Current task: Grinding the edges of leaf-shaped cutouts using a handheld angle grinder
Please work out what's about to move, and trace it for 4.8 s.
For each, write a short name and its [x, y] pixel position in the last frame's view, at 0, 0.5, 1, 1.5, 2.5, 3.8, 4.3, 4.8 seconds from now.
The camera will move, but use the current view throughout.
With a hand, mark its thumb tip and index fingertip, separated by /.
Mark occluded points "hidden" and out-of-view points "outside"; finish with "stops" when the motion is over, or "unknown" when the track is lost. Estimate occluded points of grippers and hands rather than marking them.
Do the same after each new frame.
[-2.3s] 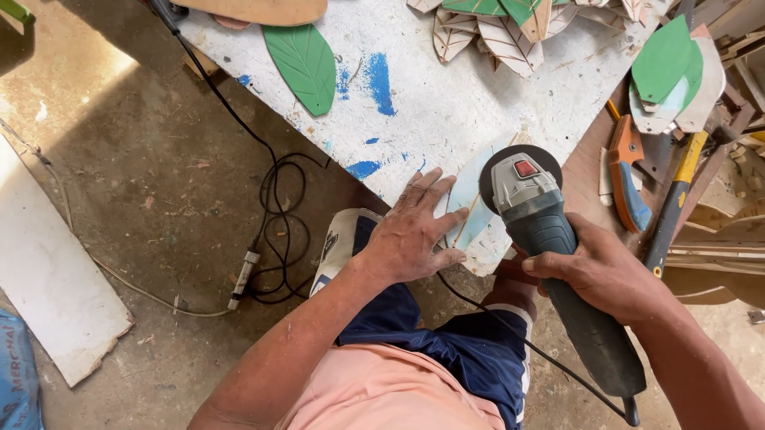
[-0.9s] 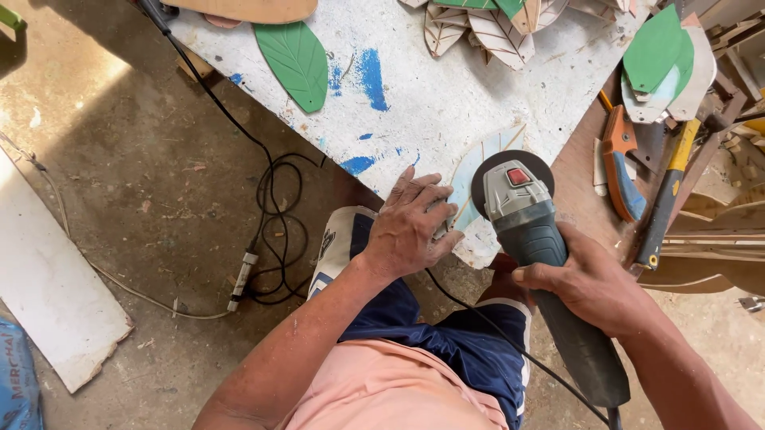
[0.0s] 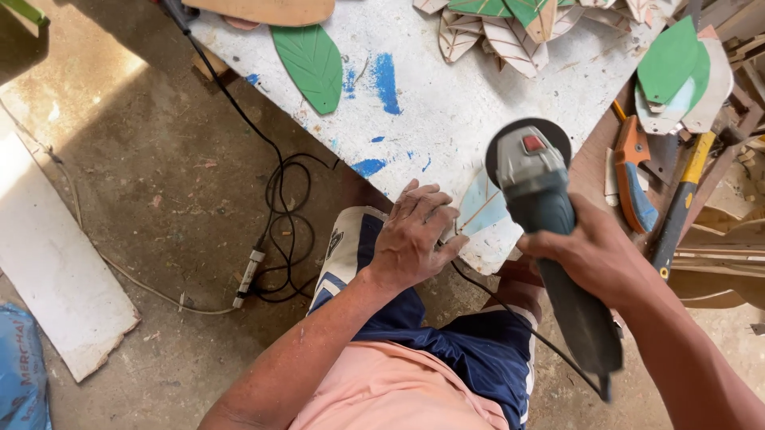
angle grinder: [550, 227] [537, 272] [532, 242] [679, 280] [687, 211] [568, 199] [595, 200] [589, 232]
light blue leaf cutout: [480, 201] [487, 191] [474, 211] [511, 165] [521, 170] [504, 178] [514, 176] [511, 179]
left hand: [466, 236]/[456, 215] [464, 230]/[458, 222] [463, 233]/[457, 226] [542, 229]/[521, 231] [541, 227]/[531, 182] [505, 228]/[504, 192] [505, 201]/[491, 188] [497, 187]/[490, 146]
right hand: [519, 243]/[532, 216] [515, 295]/[522, 280] [505, 261]/[519, 238] [639, 288]/[634, 259] [644, 224]/[655, 214] [544, 208]/[550, 199] [566, 215]/[573, 205] [567, 245]/[568, 228]

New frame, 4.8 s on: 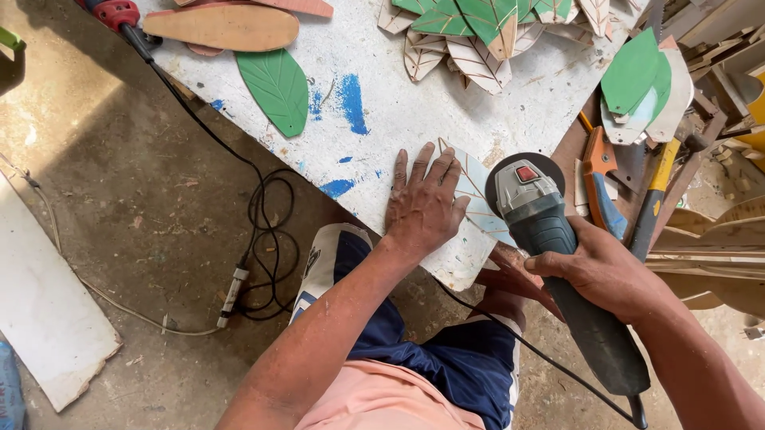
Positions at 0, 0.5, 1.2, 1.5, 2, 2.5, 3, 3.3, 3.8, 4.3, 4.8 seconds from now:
angle grinder: [551, 248] [545, 233] [595, 271] [567, 266] [564, 262] [544, 228] [597, 264] [603, 277] [575, 268] [567, 261] [569, 230]
light blue leaf cutout: [478, 195] [475, 192] [485, 203] [470, 201] [470, 203] [470, 198] [457, 196] [470, 200] [462, 194] [461, 193] [465, 186]
left hand: [465, 203]/[457, 163] [467, 202]/[456, 162] [465, 209]/[477, 165] [446, 204]/[459, 178] [445, 204]/[458, 179] [447, 204]/[452, 186] [391, 150]/[413, 139] [459, 221]/[469, 172] [436, 196]/[452, 186] [435, 196]/[452, 186] [429, 167]/[442, 141]
right hand: [530, 262]/[532, 243] [517, 242]/[527, 232] [566, 279]/[576, 269] [544, 282]/[546, 263] [542, 276]/[543, 250] [518, 241]/[533, 229] [573, 275]/[579, 259] [575, 287]/[581, 269] [550, 283]/[557, 266] [545, 272]/[542, 242] [538, 238]/[552, 232]

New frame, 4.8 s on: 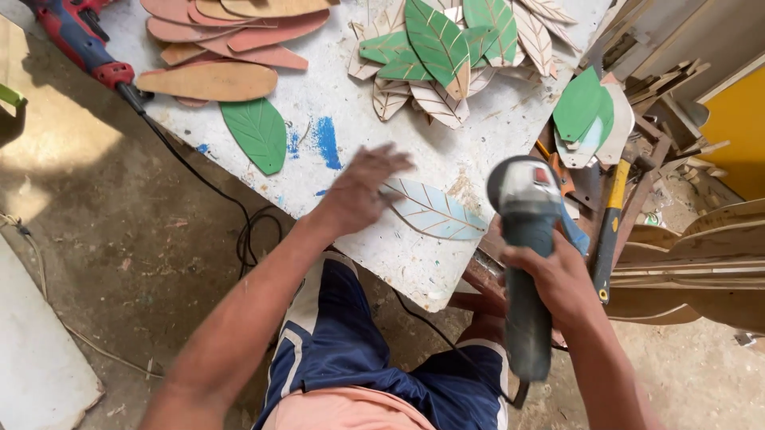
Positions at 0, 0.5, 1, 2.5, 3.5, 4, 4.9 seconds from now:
angle grinder: [528, 245] [592, 392] [624, 368] [563, 364] [555, 350] [582, 353] [625, 364]
light blue leaf cutout: [434, 210] [440, 215] [441, 222] [475, 235] [446, 242] [428, 193] [469, 100]
green leaf cutout: [577, 105] [577, 105] [577, 105] [577, 105] [577, 105] [577, 105] [581, 121]
left hand: [400, 195]/[411, 171] [413, 199]/[411, 162] [438, 230]/[425, 203] [467, 235]/[494, 243] [462, 257]/[473, 212] [443, 184]/[439, 160] [593, 144]/[541, 97]
right hand: [500, 253]/[514, 248] [564, 404]/[552, 372] [607, 382]/[584, 343] [558, 382]/[533, 339] [549, 360]/[524, 340] [576, 367]/[566, 330] [619, 382]/[581, 357]

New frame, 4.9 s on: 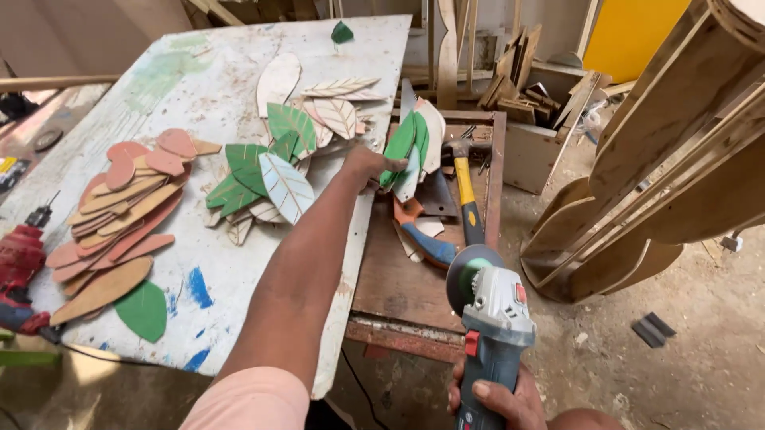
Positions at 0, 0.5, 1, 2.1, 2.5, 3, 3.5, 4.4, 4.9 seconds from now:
angle grinder: [491, 358] [489, 364] [460, 380] [416, 386] [427, 366] [378, 419] [396, 400] [410, 386] [382, 402]
green leaf cutout: [398, 149] [389, 170] [364, 214] [325, 317] [306, 368] [318, 294] [317, 337] [279, 286] [305, 284]
left hand: [410, 162]/[361, 150] [407, 176]/[355, 172] [359, 220]/[351, 199] [328, 301]/[337, 278] [312, 348]/[329, 321] [325, 291]/[335, 272] [327, 318]/[340, 305] [286, 283]/[271, 254] [305, 286]/[297, 256]
right hand: [478, 384]/[457, 370] [479, 383]/[459, 369] [444, 392]/[432, 371] [403, 406]/[397, 368] [414, 383]/[412, 355] outside/[355, 413] [380, 426]/[377, 392] [394, 412]/[392, 378] [366, 427]/[366, 395]

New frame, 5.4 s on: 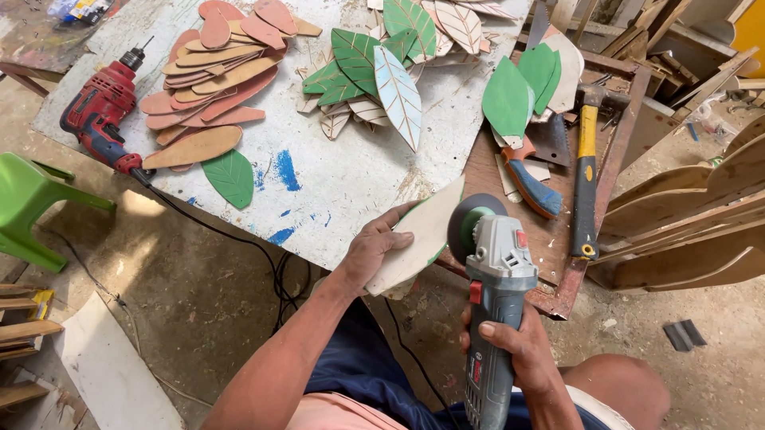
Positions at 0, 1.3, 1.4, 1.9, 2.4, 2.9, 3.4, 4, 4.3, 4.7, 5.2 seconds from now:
angle grinder: [495, 308] [477, 332] [487, 334] [540, 319] [519, 283] [380, 167] [348, 158] [347, 161] [349, 164] [356, 173] [366, 186]
green leaf cutout: [417, 236] [414, 244] [415, 254] [368, 244] [340, 195] stops
left hand: [411, 239]/[421, 202] [432, 225]/[441, 230] [430, 231]/[442, 233] [328, 228]/[405, 238] [332, 202]/[315, 192] [336, 224]/[325, 198] [340, 227]/[327, 198] [339, 228]/[328, 199] [341, 228]/[327, 199] [343, 229]/[325, 203] [342, 228]/[323, 205]
right hand: [483, 327]/[472, 301] [452, 352]/[452, 317] [463, 350]/[461, 313] [523, 326]/[511, 316] [493, 295]/[500, 271] [355, 186]/[372, 169] [325, 169]/[340, 159] [325, 173]/[339, 162] [327, 177]/[341, 163] [334, 187]/[349, 174] [343, 200]/[359, 188]

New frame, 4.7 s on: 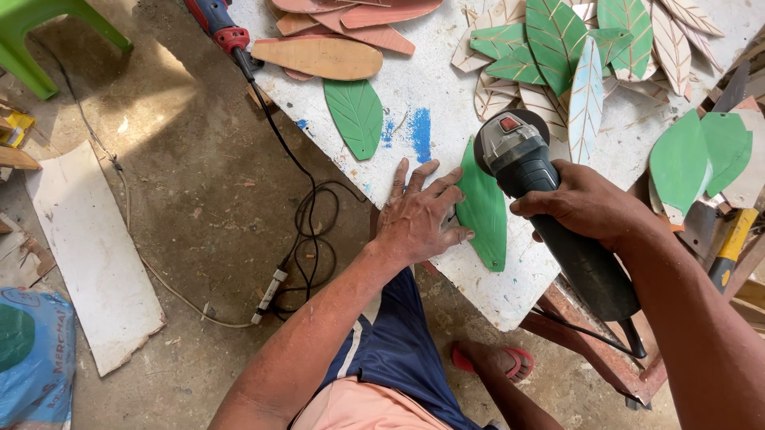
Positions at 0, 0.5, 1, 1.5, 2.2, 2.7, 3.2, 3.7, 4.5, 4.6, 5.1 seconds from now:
angle grinder: [547, 203] [550, 222] [558, 244] [564, 278] [572, 334] [621, 377] [606, 300] [587, 295] [582, 268] [584, 263] [577, 319]
green leaf cutout: [483, 205] [483, 205] [483, 205] [480, 204] [480, 203] [492, 229] [498, 245] [493, 246] [497, 246] [496, 251] [490, 254]
left hand: [470, 237]/[459, 199] [470, 236]/[456, 200] [471, 238]/[456, 202] [470, 238]/[455, 204] [470, 238]/[455, 202] [471, 226]/[495, 191] [502, 292]/[482, 243] [498, 290]/[482, 243] [492, 288]/[484, 243] [496, 294]/[487, 244] [460, 307]/[479, 277]
right hand: [515, 208]/[529, 196] [519, 227]/[531, 215] [525, 254]/[540, 241] [537, 288]/[551, 273] [545, 349]/[555, 325] [591, 390]/[597, 367] [575, 313]/[583, 290] [557, 305]/[576, 297] [551, 277]/[569, 261] [560, 271]/[574, 244] [547, 327]/[559, 310]

